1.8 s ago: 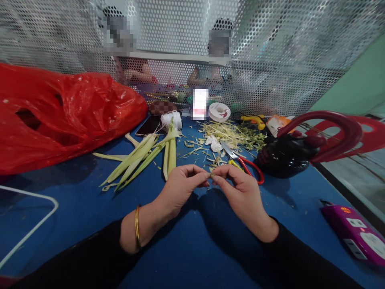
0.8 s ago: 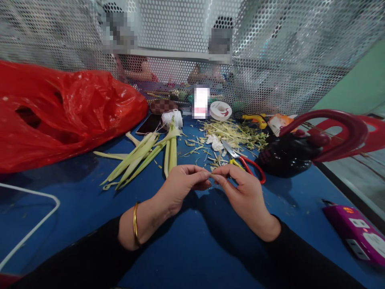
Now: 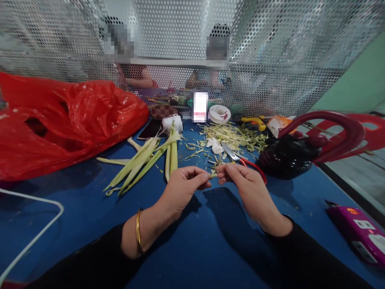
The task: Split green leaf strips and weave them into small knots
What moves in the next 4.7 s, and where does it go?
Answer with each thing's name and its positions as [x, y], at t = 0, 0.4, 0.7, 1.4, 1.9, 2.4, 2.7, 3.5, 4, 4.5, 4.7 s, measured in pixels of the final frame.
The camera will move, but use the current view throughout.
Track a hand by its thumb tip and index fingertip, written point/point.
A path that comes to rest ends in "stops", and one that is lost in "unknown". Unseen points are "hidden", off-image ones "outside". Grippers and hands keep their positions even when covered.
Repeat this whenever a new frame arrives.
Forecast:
small folded green leaf strip: [214, 174] [211, 180] [212, 179] [290, 139] outside [368, 171] [359, 169] [253, 177] [235, 186] [234, 191] [233, 192]
left hand: [213, 174]/[212, 179] [211, 179]/[212, 184] [213, 178]/[212, 184] [231, 175]/[235, 177] [233, 180]/[236, 179] [238, 176]/[236, 180] [238, 164]/[233, 173] [209, 187]/[225, 180] [232, 187]/[234, 190] [231, 190]/[233, 194] [227, 190]/[231, 194]
right hand: [225, 163]/[217, 171] [211, 179]/[211, 180] [215, 177]/[216, 181] [296, 136]/[291, 140] outside [369, 173]/[378, 172] [365, 173]/[372, 172] [259, 176]/[256, 182] [239, 186]/[236, 192] [239, 190]/[237, 194] [240, 191]/[236, 194]

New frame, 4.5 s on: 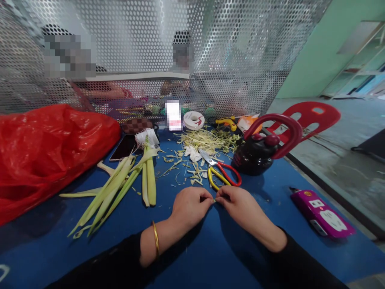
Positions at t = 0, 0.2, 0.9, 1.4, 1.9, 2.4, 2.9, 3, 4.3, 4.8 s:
spool of white thread: [147, 139] [147, 139] [147, 139] [147, 139] [147, 139] [147, 139] [147, 139] [147, 140] [30, 57] outside
broad pale green husk leaf: [149, 177] [149, 177] [149, 177] [149, 177] [149, 177] [149, 177] [149, 177] [149, 177] [37, 188] [117, 154]
scissors with red and yellow handles: [219, 169] [219, 169] [219, 169] [217, 175] [217, 180] stops
left hand: [211, 200]/[215, 203] [208, 200]/[212, 203] [207, 199]/[211, 202] [207, 198]/[210, 203] [208, 197]/[210, 201] [204, 191]/[201, 198] [146, 136]/[135, 133] [151, 137]/[138, 133] [59, 72]/[34, 66] [4, 30]/[33, 42]
right hand: [219, 197]/[218, 202] [220, 198]/[217, 201] [230, 190]/[224, 192] [229, 198]/[224, 201] [224, 197]/[221, 202] [227, 189]/[227, 196] [217, 204]/[220, 209] [217, 204]/[219, 209] [134, 207]/[128, 194] [117, 173]/[117, 171]

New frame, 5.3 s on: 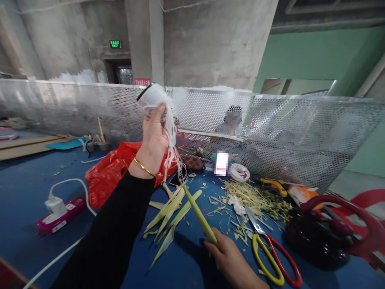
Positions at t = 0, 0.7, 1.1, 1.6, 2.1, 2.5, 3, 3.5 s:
spool of white thread: [187, 118] [181, 104] [231, 131] [166, 140] [158, 137] [153, 138] [196, 147] [151, 138]
broad pale green husk leaf: [201, 217] [197, 211] [192, 218] stops
right hand: [206, 241]/[208, 248] [204, 217]/[204, 209] [228, 199]/[227, 179] [218, 202]/[212, 205] [227, 195]/[226, 200] [247, 187]/[244, 190] [197, 225]/[205, 192] [217, 204]/[217, 218]

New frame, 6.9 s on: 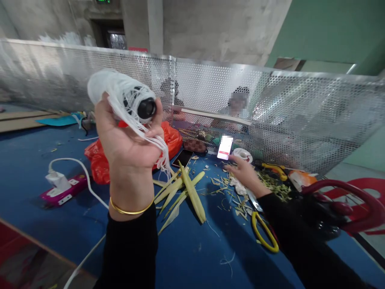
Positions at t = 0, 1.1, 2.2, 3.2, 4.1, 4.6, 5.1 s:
spool of white thread: [122, 96] [206, 153] hidden [216, 170] stops
left hand: [106, 89]/[126, 87] [208, 150]/[213, 153] unknown

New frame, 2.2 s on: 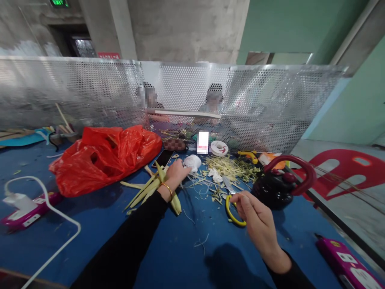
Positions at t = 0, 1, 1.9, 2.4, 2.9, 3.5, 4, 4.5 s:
right hand: [241, 196]/[231, 203] [234, 193]/[224, 201] [195, 257]/[201, 260] [195, 186]/[194, 171] [222, 148]/[225, 144] [197, 245]/[195, 254] [191, 286]/outside [194, 218]/[189, 214]

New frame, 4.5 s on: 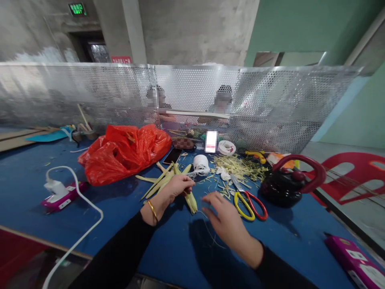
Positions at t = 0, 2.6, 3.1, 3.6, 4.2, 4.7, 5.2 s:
spool of white thread: [201, 165] hidden [200, 155] stops

